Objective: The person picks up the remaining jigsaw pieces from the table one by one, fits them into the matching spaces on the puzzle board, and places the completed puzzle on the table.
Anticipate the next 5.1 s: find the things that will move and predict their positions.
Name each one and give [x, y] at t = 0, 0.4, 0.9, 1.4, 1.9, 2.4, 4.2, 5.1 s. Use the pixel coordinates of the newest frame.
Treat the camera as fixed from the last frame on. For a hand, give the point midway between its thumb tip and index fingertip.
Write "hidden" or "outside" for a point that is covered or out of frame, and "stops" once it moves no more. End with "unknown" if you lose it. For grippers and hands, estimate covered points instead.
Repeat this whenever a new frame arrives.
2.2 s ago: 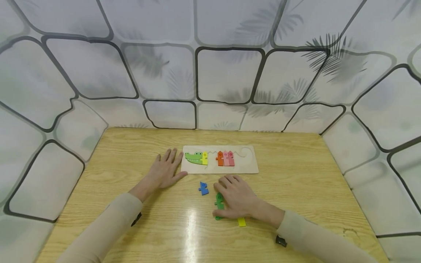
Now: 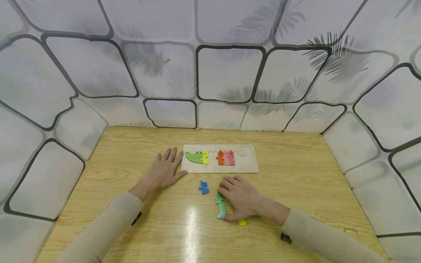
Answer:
green crocodile leg puzzle piece: [221, 205] [221, 204] [220, 199] [219, 193] [218, 188] [217, 182] [215, 164] [214, 160]
right hand: [219, 205] [219, 203] [218, 197] [217, 192] [216, 186] [215, 181] [214, 162] [213, 160]

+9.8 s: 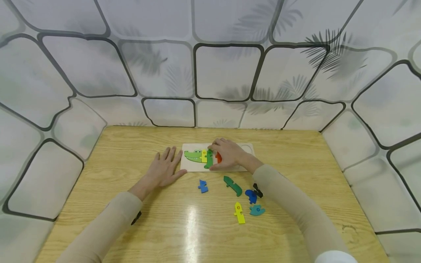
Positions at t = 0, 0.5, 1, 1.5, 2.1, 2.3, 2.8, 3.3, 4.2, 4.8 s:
right hand: [208, 158] [211, 158] [214, 160] [217, 162] [220, 166] [221, 167] [224, 172] [224, 179] [231, 196] [233, 206]

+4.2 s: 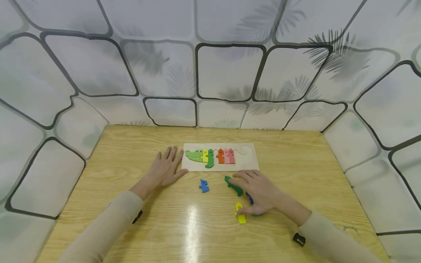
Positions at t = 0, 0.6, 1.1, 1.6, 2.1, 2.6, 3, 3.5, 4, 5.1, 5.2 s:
yellow puzzle piece: [240, 214] [240, 214] [240, 214] [240, 214] [240, 214] [240, 214] [241, 213] [240, 213] [238, 213] [232, 201] [232, 200]
right hand: [232, 196] [234, 206] [236, 211] [237, 211] [238, 211] [238, 212] [238, 213] [237, 213] [235, 212] [230, 200] [230, 199]

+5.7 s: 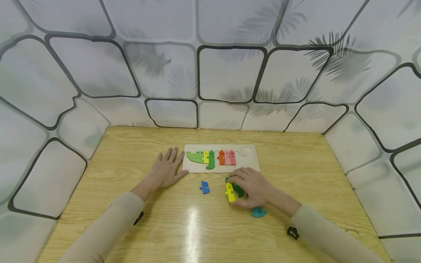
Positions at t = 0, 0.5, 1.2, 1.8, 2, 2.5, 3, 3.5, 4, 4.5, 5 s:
yellow puzzle piece: [230, 193] [228, 184] [226, 174] [223, 169] [222, 167] [220, 163] [218, 160] stops
right hand: [229, 192] [227, 184] [226, 175] [223, 169] [222, 168] [220, 163] [218, 160] stops

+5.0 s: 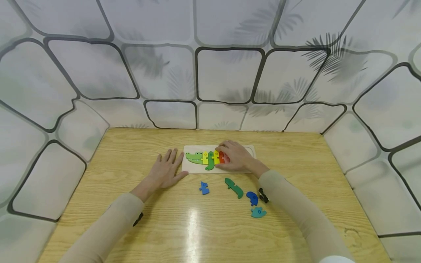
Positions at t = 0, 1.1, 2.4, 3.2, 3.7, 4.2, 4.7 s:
right hand: [215, 158] [216, 158] [216, 158] [216, 158] [218, 159] [220, 160] [224, 164]

